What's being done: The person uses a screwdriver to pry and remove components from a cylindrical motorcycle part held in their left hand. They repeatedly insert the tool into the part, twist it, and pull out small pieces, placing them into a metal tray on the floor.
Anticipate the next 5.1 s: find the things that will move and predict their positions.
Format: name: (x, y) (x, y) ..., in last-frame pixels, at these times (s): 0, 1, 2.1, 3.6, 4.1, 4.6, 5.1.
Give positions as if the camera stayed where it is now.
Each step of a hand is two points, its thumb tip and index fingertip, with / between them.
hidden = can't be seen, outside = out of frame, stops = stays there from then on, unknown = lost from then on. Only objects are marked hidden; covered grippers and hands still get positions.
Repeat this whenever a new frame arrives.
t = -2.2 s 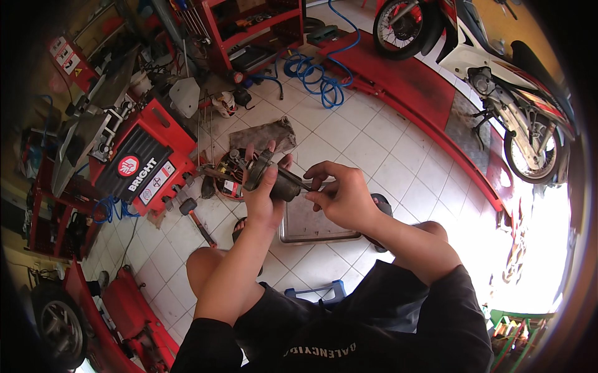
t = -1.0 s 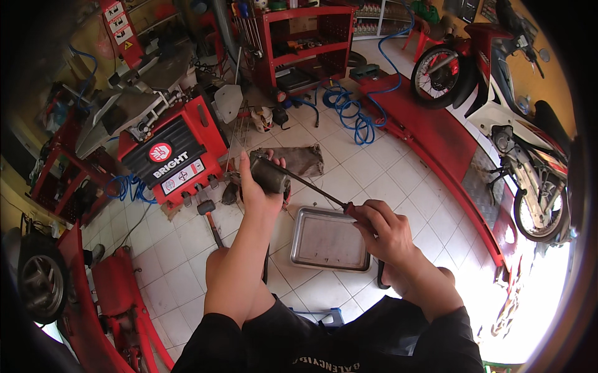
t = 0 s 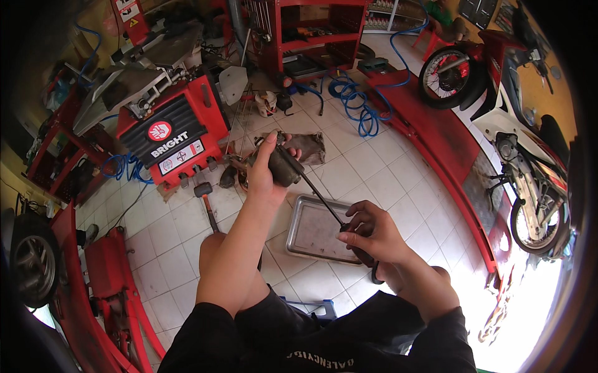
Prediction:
dark cylindrical starter motor: (282, 164) (292, 173) (307, 178) (262, 164) (263, 164) (250, 147) (238, 155)
long red-handled screwdriver: (332, 213) (333, 223) (342, 224) (327, 207) (330, 207) (376, 179) (344, 226)
left hand: (269, 135)/(278, 137) (286, 144)/(297, 145) (309, 151)/(316, 149) (242, 133)/(259, 136) (244, 133)/(260, 135) (223, 122)/(240, 124) (220, 129)/(238, 134)
right hand: (343, 235)/(349, 220) (332, 223)/(330, 228) (342, 213)/(336, 230) (350, 243)/(349, 220) (354, 236)/(348, 219) (379, 210)/(381, 182) (337, 241)/(338, 238)

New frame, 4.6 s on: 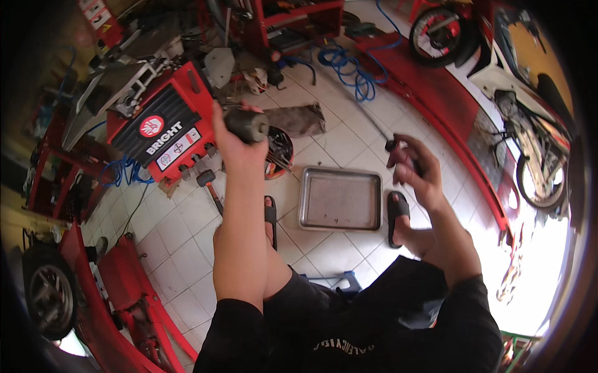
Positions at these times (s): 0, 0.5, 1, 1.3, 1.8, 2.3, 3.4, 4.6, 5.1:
dark cylindrical starter motor: (246, 124) (234, 135) (263, 144) (284, 131) (322, 137) (346, 156) (356, 171) stops
long red-handled screwdriver: (385, 138) (353, 193) (332, 211) (335, 208) (373, 177) (428, 127) (346, 131) (339, 147) (346, 136)
left hand: (213, 103)/(231, 102) (211, 111)/(231, 113) (243, 110)/(265, 116) (254, 116)/(280, 112) (295, 104)/(316, 117) (331, 124)/(342, 138) (343, 141)/(353, 149) stops
right hand: (394, 171)/(391, 141) (348, 209)/(348, 207) (341, 223)/(341, 225) (337, 224)/(342, 222) (360, 195)/(361, 194) (387, 153)/(384, 148) (365, 165)/(371, 154) (363, 168)/(370, 160) (364, 167)/(370, 149)

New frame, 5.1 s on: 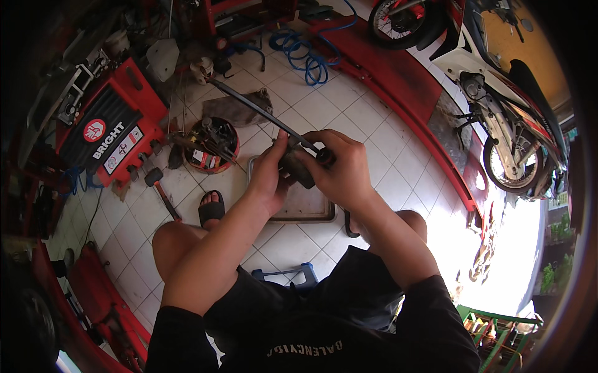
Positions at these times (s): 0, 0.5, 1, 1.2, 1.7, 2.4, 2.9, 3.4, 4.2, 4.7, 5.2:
dark cylindrical starter motor: (297, 165) (296, 170) (295, 169) (292, 166) (222, 132) (232, 136) (235, 135) (241, 133) (248, 137) (255, 140) (262, 142)
long red-handled screwdriver: (278, 123) (264, 146) (266, 136) (272, 133) (292, 158) (288, 168) (293, 172) (289, 185) (287, 189) (291, 192) (296, 194)
left hand: (280, 130)/(296, 141) (283, 136)/(300, 147) (277, 136)/(295, 145) (268, 133)/(286, 143) (191, 111)/(214, 112) (204, 108)/(225, 111) (209, 106)/(229, 109) (212, 106)/(233, 107) (221, 107)/(237, 111) (231, 109)/(243, 111) (245, 112)/(254, 113)
right hand: (300, 158)/(307, 137) (299, 163)/(300, 142) (298, 162)/(301, 142) (298, 160)/(302, 139) (313, 176)/(308, 169) (305, 183)/(301, 175) (305, 181)/(308, 177) (289, 197)/(289, 190) (284, 188)/(282, 183) (284, 195)/(284, 180) (288, 186)/(284, 177)

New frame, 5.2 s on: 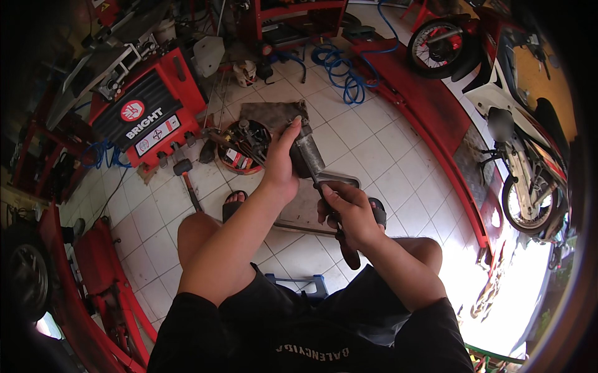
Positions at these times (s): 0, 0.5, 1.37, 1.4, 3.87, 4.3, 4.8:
left hand: (294, 122)/(299, 124) (300, 124)/(304, 125) (305, 127)/(308, 131) (305, 127)/(308, 131) (280, 115)/(286, 120) (410, 164)/(398, 162) (433, 185)/(424, 187)
right hand: (323, 197)/(319, 188) (320, 197)/(320, 188) (320, 201)/(323, 190) (321, 201)/(324, 190) (331, 146)/(328, 153) (360, 130)/(357, 129) (352, 136)/(354, 133)

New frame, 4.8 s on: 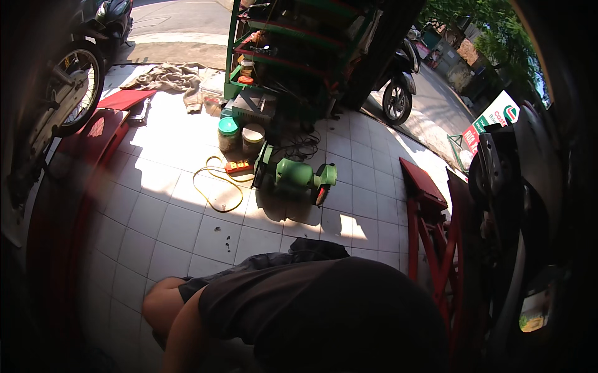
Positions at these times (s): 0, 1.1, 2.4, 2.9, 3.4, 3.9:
left hand: (112, 340)/(115, 326) (119, 351)/(119, 335) outside outside outside outside

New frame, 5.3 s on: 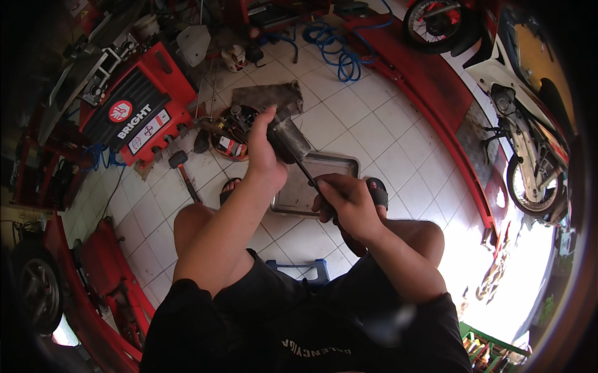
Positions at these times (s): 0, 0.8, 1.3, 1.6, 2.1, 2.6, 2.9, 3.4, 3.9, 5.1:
dark cylindrical starter motor: (286, 138) (291, 144) (293, 142) (291, 143) (255, 121) (256, 123) (248, 120) (251, 120) (250, 124) (257, 122)
long red-handled screwdriver: (322, 196) (314, 216) (314, 213) (307, 212) (293, 192) (302, 178) (305, 177) (310, 174) (308, 191) (315, 141)
left hand: (268, 110)/(281, 113) (262, 116)/(303, 121) (278, 112)/(298, 123) (275, 109)/(299, 125) (229, 92)/(254, 100) (216, 101)/(254, 103) (215, 98)/(243, 96) (218, 99)/(246, 100) (221, 101)/(254, 103) (222, 100)/(248, 98)
right hand: (314, 195)/(314, 183) (308, 199)/(294, 202) (305, 188)/(292, 189) (301, 187)/(290, 190) (308, 217)/(302, 190) (318, 197)/(309, 175) (327, 199)/(316, 175) (334, 199)/(322, 173) (333, 202)/(313, 194) (328, 192)/(327, 169)

